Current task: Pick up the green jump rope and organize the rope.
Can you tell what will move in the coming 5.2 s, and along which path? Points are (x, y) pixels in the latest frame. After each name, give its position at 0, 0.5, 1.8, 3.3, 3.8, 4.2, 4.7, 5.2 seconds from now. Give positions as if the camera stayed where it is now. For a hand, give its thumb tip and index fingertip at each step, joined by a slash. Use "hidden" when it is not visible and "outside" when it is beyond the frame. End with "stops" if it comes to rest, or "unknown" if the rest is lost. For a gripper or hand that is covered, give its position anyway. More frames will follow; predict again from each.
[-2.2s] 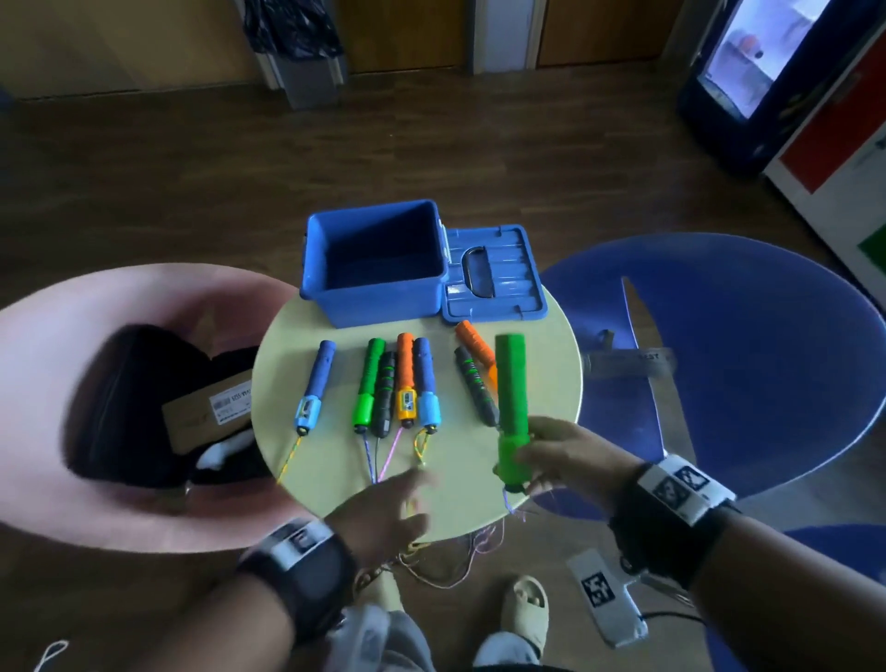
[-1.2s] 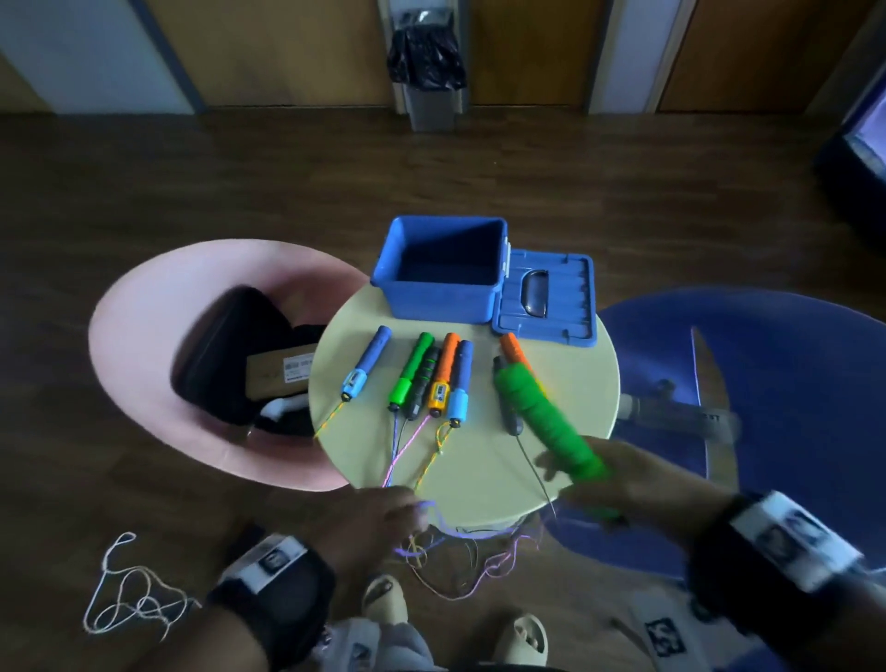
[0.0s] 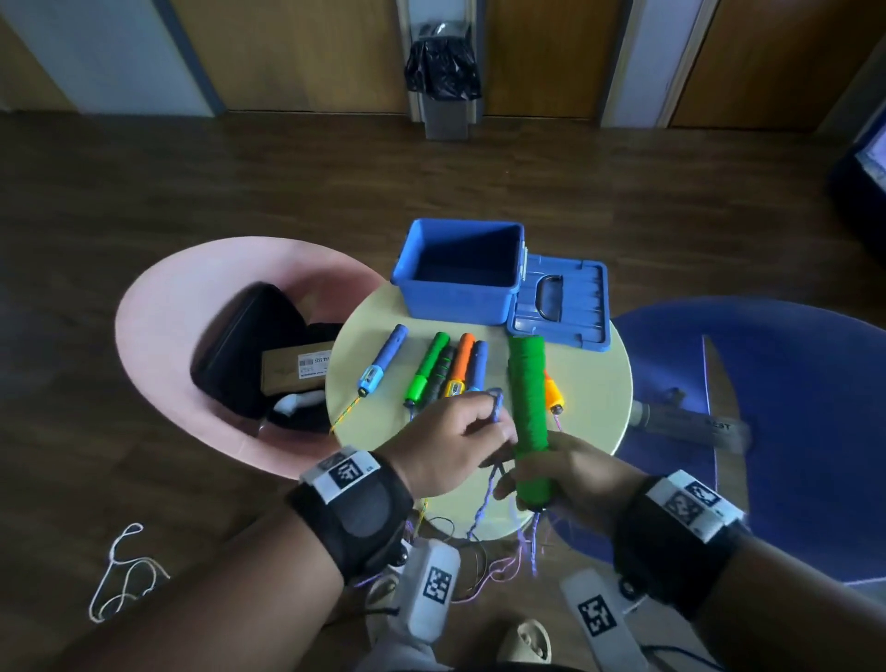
green-handled jump rope: (530, 420) (535, 343) (533, 390) (628, 278) (557, 484) (528, 522) (477, 524) (461, 517)
left hand: (508, 428)/(511, 446) (504, 528)/(512, 516) (472, 373)/(470, 402) (468, 478)/(479, 464) (418, 530)/(410, 547) (447, 528)/(443, 528) (444, 511)/(453, 517) (448, 488)/(442, 498)
right hand: (511, 478)/(494, 465) (511, 415)/(506, 400) (525, 453)/(519, 439) (558, 360)/(552, 338) (556, 521)/(566, 521) (537, 552)/(542, 550) (491, 550)/(495, 547) (468, 542)/(475, 526)

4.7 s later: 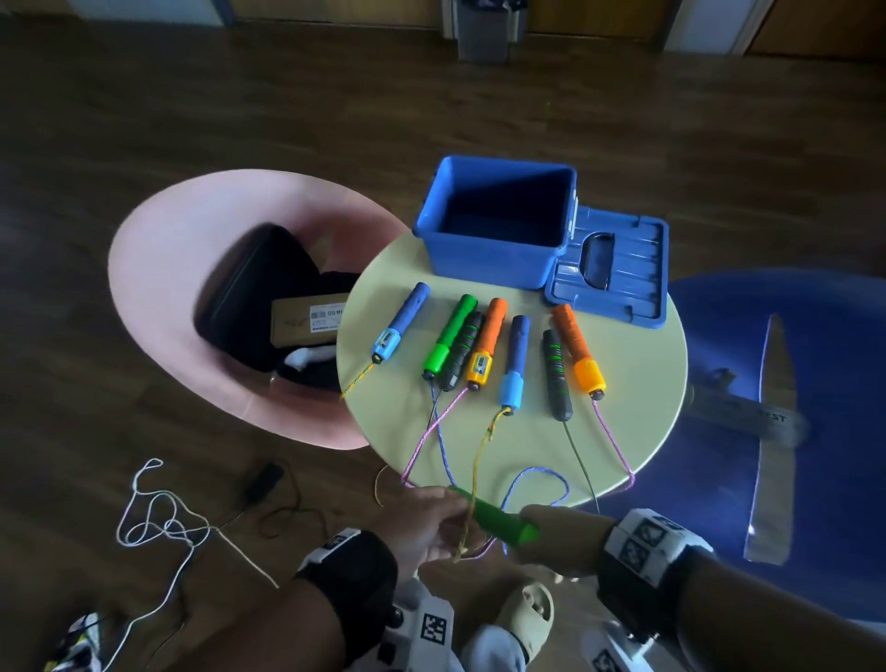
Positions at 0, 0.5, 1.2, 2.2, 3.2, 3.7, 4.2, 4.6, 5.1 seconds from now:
green-handled jump rope: (498, 522) (481, 511) (434, 450) (461, 489) (438, 496) (394, 424) (449, 351) (587, 266) (495, 349)
left hand: (463, 505)/(472, 513) (468, 479)/(461, 489) (461, 433)/(421, 433) (413, 484)/(398, 500) (412, 462)/(410, 481) (416, 424)/(394, 429) (441, 394)/(424, 352) (356, 466)/(346, 488) (376, 434)/(377, 460)
right hand: (513, 555)/(518, 550) (488, 544)/(495, 520) (463, 497)/(455, 436) (480, 516)/(479, 518) (452, 513)/(445, 496) (457, 518)/(447, 491) (414, 415)/(406, 405) (547, 297)/(542, 293) (466, 375)/(472, 377)

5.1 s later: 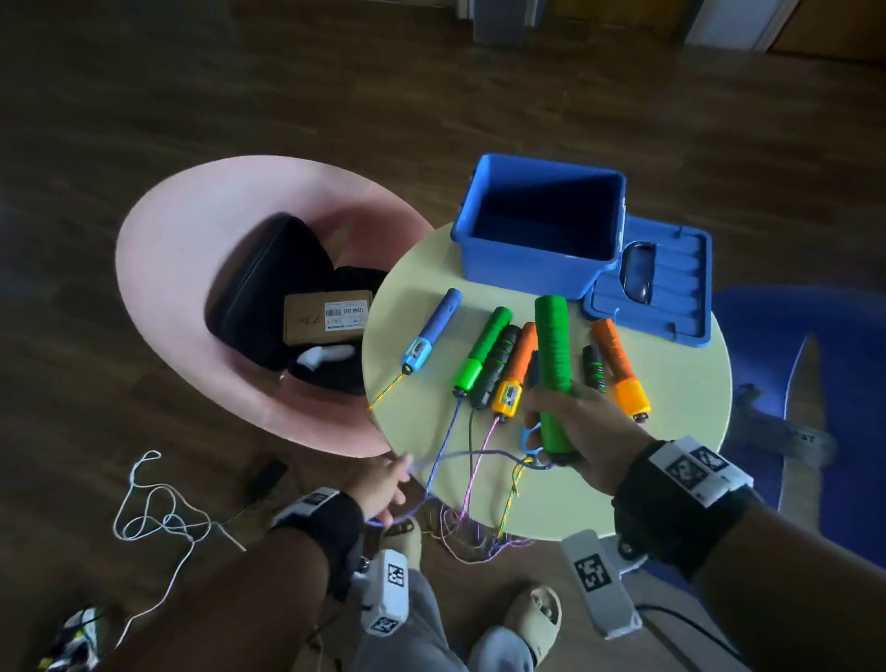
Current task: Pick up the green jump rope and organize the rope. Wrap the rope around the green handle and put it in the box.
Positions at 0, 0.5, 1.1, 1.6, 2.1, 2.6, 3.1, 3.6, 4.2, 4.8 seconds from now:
green-handled jump rope: (555, 377) (538, 392) (390, 383) (452, 237) (526, 83) (614, 128) outside (860, 590) (811, 529) (773, 489)
left hand: (408, 451)/(407, 477) (414, 489)/(397, 500) (330, 454)/(291, 460) (326, 425)/(312, 429) (416, 176)/(494, 182) (470, 203)/(525, 213) (865, 495)/(826, 472) outside/(852, 600) (688, 354)/(793, 457) (814, 445)/(752, 397)
right hand: (522, 404)/(527, 405) (506, 407)/(505, 414) (388, 362)/(364, 372) (443, 243)/(412, 248) (431, 119)/(426, 115) (524, 119)/outside outside/(841, 305) (880, 623)/(859, 446) (847, 577)/(827, 462) (803, 539)/(809, 455)

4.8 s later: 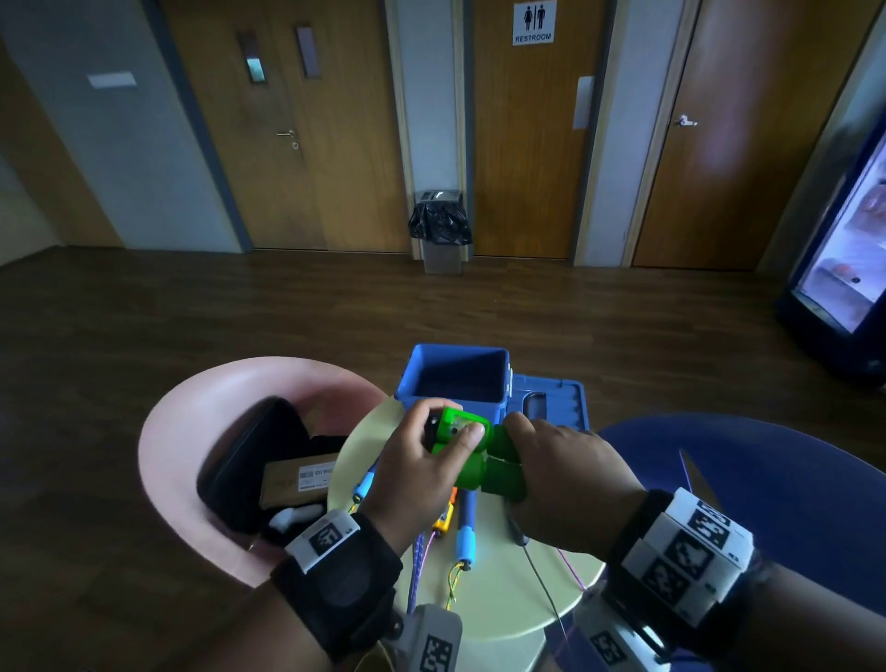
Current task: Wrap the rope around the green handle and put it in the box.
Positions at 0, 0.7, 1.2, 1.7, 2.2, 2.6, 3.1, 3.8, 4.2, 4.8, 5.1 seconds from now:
green-handled jump rope: (485, 454) (504, 445) (516, 446) (588, 427) (643, 435) (635, 461) (621, 477) (630, 441) (647, 420) (617, 394) (571, 435)
left hand: (478, 425)/(464, 415) (484, 396)/(481, 408) (491, 398)/(494, 418) (510, 411)/(517, 442) (582, 397)/(581, 393) (626, 374)/(625, 362) (611, 392)/(616, 382) (588, 386)/(589, 347) (578, 409)/(575, 438) (570, 466)/(542, 481) (547, 418)/(517, 420)
right hand: (508, 481)/(505, 444) (521, 480)/(521, 408) (534, 478)/(543, 433) (581, 472)/(562, 449) (641, 464)/(595, 439) (627, 484)/(574, 465) (617, 504)/(562, 479) (626, 469)/(584, 442) (644, 433)/(585, 398) (628, 417)/(642, 397) (606, 448)/(599, 422)

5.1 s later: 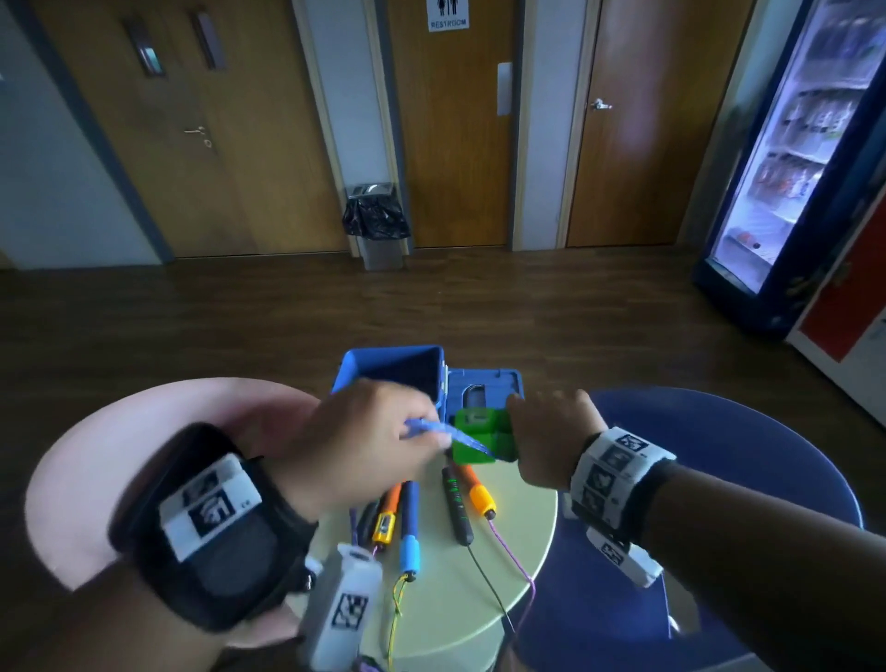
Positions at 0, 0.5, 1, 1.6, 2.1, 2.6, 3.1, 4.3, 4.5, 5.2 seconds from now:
green-handled jump rope: (491, 435) (454, 486) (464, 479) (448, 484) (467, 385) (456, 366) (501, 389) (462, 312) (456, 314) (444, 326)
left hand: (445, 433)/(420, 436) (441, 379)/(446, 376) (447, 395)/(434, 421) (457, 355)/(435, 383) (476, 431)/(454, 471) (478, 394)/(483, 403) (411, 338)/(418, 352) (464, 386)/(477, 391) (471, 362)/(464, 392) (447, 380)/(453, 410)
right hand: (525, 444)/(519, 418) (493, 498)/(496, 452) (492, 505)/(498, 459) (479, 505)/(486, 454) (481, 427)/(504, 384) (477, 419)/(494, 383) (518, 427)/(539, 390) (489, 343)/(504, 306) (468, 351)/(497, 308) (465, 361)/(481, 314)

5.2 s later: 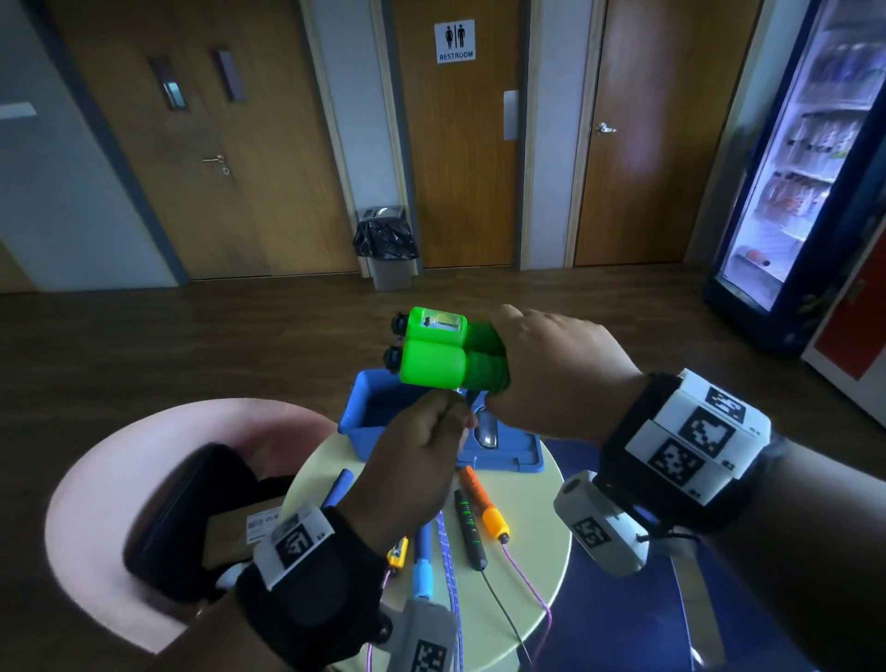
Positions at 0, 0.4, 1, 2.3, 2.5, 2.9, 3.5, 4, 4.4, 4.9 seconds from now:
green-handled jump rope: (460, 352) (461, 355) (430, 497) (432, 380) (442, 374) (478, 380) (443, 505) (456, 500) (447, 496) (435, 492)
left hand: (464, 405)/(469, 434) (468, 415)/(463, 445) (454, 451)/(416, 450) (453, 413)/(475, 426) (466, 414)/(483, 440) (489, 462)/(501, 484) (480, 466)/(471, 464) (482, 449)/(457, 476) (467, 424)/(443, 445) (450, 414)/(441, 423)
right hand: (481, 386)/(495, 341) (494, 376)/(503, 342) (485, 489)/(476, 465) (460, 405)/(478, 374) (468, 398)/(490, 371) (514, 398)/(522, 371) (495, 493)/(482, 471) (507, 478)/(495, 449) (513, 486)/(507, 450) (499, 488)/(495, 445)

